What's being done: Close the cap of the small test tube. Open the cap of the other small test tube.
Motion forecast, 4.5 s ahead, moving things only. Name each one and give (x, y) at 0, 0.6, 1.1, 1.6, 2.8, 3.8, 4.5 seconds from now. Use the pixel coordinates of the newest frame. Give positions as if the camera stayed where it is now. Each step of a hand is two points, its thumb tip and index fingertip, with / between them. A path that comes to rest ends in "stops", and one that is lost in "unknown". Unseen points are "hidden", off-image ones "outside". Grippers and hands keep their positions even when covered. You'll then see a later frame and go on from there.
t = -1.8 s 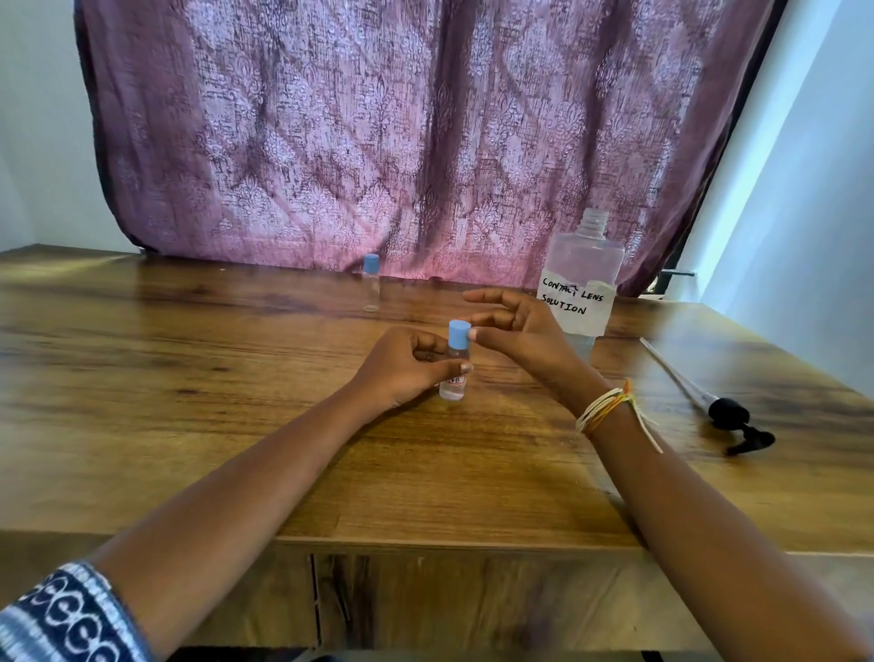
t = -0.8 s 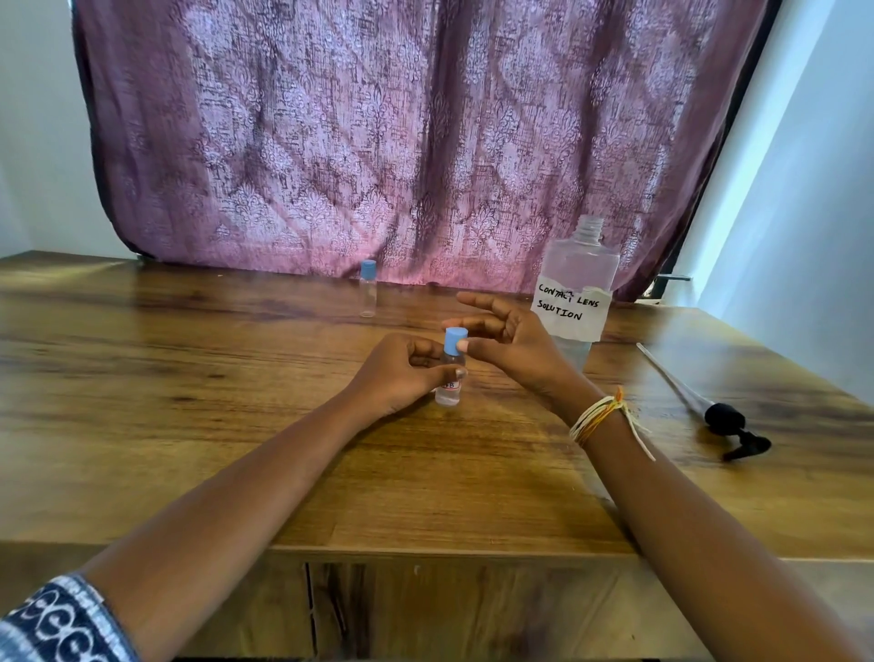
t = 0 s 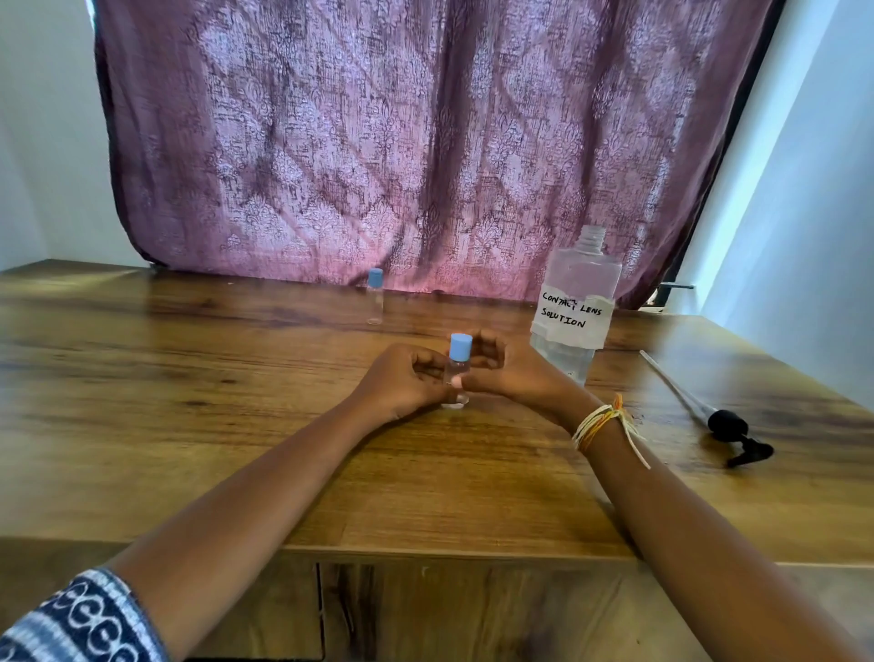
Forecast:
small clear test tube: (456, 384) (450, 352) (437, 317) stops
small blue cap: (460, 347) (454, 321) (440, 291) stops
small clear test tube: (374, 304) (374, 304) (374, 304) (374, 304) (448, 369) (442, 379) (439, 384)
small blue cap: (376, 277) (376, 277) (376, 277) (376, 277) (450, 335) (443, 340) (445, 343)
left hand: (464, 395)/(459, 372) (419, 379)/(403, 351) (411, 369)/(395, 356) (363, 349)/(351, 349) (431, 344)/(442, 342) (456, 379)/(458, 368) (452, 383)/(448, 382)
right hand: (452, 384)/(450, 342) (444, 368)/(446, 344) (427, 340)/(437, 322) (373, 336)/(383, 320) (422, 380)/(439, 346) (421, 350)/(436, 334) (419, 348)/(438, 339)

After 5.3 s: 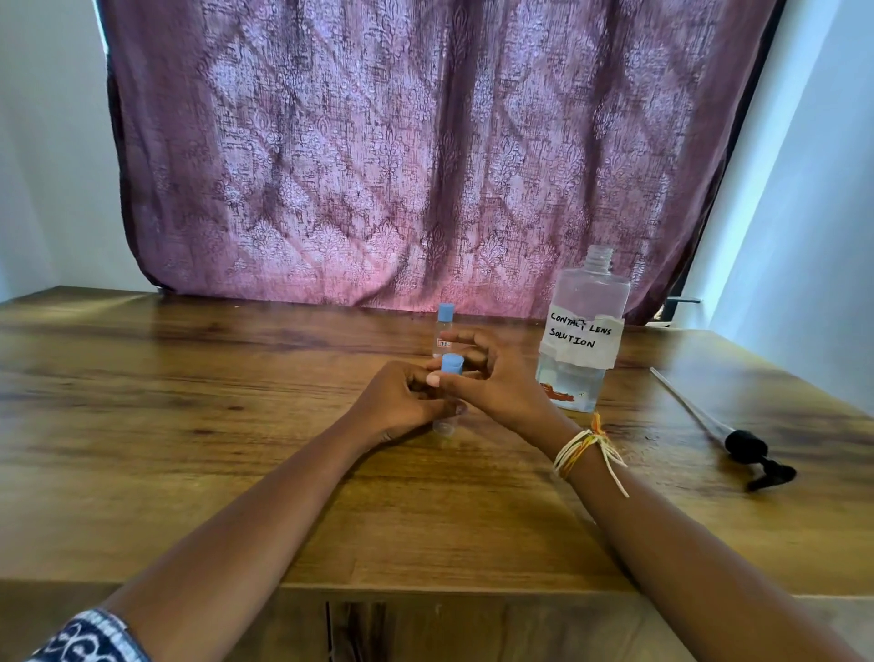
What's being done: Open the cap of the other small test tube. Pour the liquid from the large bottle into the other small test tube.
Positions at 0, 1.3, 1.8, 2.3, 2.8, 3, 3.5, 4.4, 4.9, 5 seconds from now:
small clear test tube: (447, 404) (449, 401) (450, 399) (462, 403) (466, 402) (465, 401) (464, 400) (466, 410) stops
small blue cap: (452, 364) (458, 349) (482, 384) stops
large clear labeled solution bottle: (583, 332) (583, 332) (583, 332) (583, 332) (581, 331) (579, 338) (551, 342) (553, 358) (555, 351) (556, 349)
left hand: (461, 405)/(463, 398) (463, 407)/(461, 396) (463, 411)/(456, 397) (473, 413)/(470, 384) (475, 413)/(469, 382) (474, 404)/(470, 379) (466, 397)/(470, 375) (471, 388)/(479, 373) stops
right hand: (432, 381)/(441, 337) (450, 360)/(457, 329) (476, 383)/(469, 361) (513, 355)/(511, 350) (568, 300)/(594, 283) (553, 304)/(579, 284) (518, 372)/(538, 315) (506, 377)/(511, 327) (503, 364)/(509, 324) (502, 363)/(508, 324)

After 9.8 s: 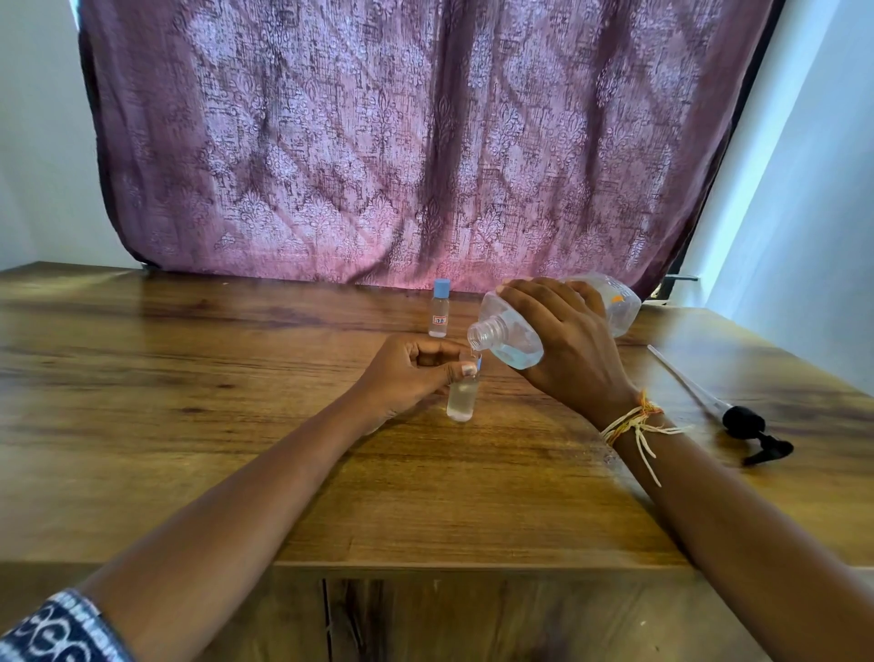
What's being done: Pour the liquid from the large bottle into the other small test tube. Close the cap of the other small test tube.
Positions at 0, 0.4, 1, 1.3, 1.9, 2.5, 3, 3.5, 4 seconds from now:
small blue cap: (478, 363) (478, 363) (478, 363) (478, 363) (478, 363) (478, 363) (477, 358) (476, 349) (474, 338)
large clear labeled solution bottle: (554, 321) (547, 330) (567, 315) (581, 310) (574, 306) (572, 297) stops
left hand: (470, 368)/(475, 355) (470, 368)/(475, 355) (472, 365)/(479, 353) (470, 364)/(480, 352) (468, 368)/(478, 353) (470, 393)/(473, 367) (468, 405)/(466, 372) (468, 404)/(466, 375) (472, 393)/(475, 373)
right hand: (498, 342)/(505, 293) (492, 352)/(504, 297) (535, 304)/(586, 256) (571, 277)/(597, 265) (558, 374)/(566, 313) (553, 396)/(574, 390) (480, 372)/(458, 344) (466, 350)/(463, 358) (477, 334)/(469, 319)

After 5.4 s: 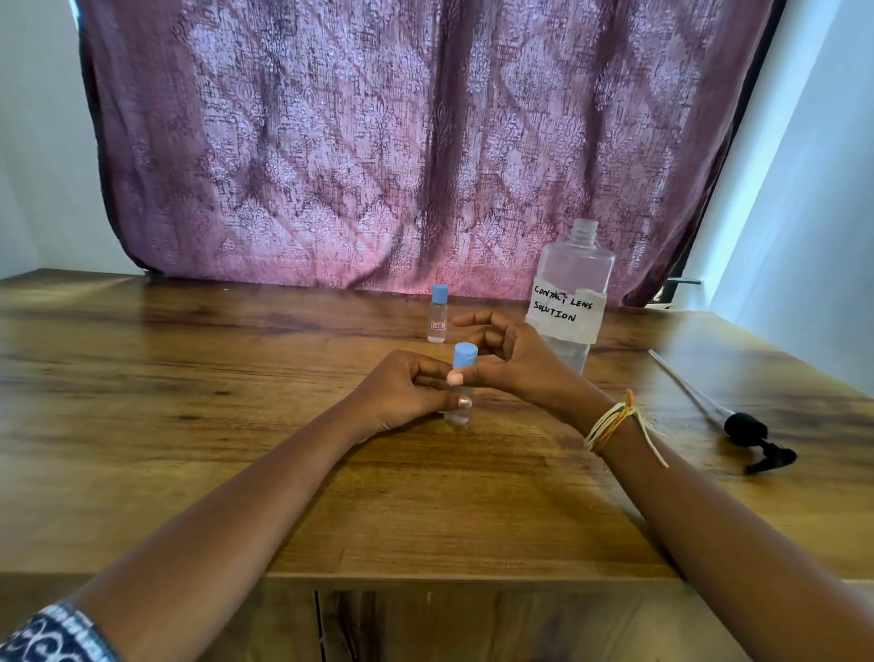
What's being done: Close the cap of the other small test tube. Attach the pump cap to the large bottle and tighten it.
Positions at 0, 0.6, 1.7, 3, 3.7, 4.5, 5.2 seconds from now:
small clear test tube: (460, 396) (460, 393) (402, 343) (393, 328) stops
small blue cap: (464, 356) (464, 356) (405, 307) (394, 296) stops
large clear labeled solution bottle: (569, 300) (569, 300) hidden (569, 307) (475, 335) stops
black pump cap with dip tube: (743, 429) (743, 429) (743, 429) (743, 429) (743, 429) (640, 386) (598, 238)
left hand: (466, 401)/(473, 382) (467, 399)/(467, 378) (378, 358)/(389, 340) (444, 391)/(446, 383) (479, 406)/(461, 341) stops
right hand: (455, 377)/(453, 324) (458, 366)/(451, 339) (406, 360)/(406, 342) (536, 365)/(552, 337) (469, 412)/(486, 347) (623, 367)/(616, 370) (572, 239)/(567, 226)

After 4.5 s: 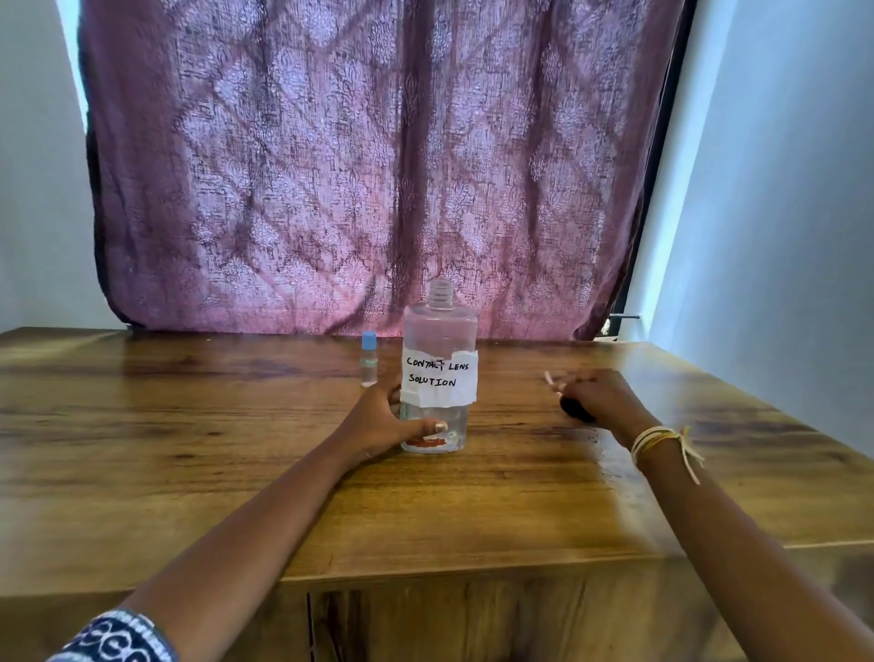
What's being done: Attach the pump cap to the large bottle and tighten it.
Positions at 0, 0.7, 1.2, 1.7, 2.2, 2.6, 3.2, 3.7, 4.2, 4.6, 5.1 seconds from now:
black pump cap with dip tube: (579, 405) (530, 287) (509, 98) (506, 76) (457, 171) (443, 269) (442, 277) stops
right hand: (566, 391)/(562, 394) (513, 287)/(509, 277) (486, 92)/(489, 124) (481, 69)/(488, 116) (435, 174)/(448, 196) (424, 276)/(441, 288) (454, 292)/(439, 262) (441, 288)/(432, 264) (443, 284)/(430, 269) (420, 284)/(425, 279) (441, 298)/(432, 274)

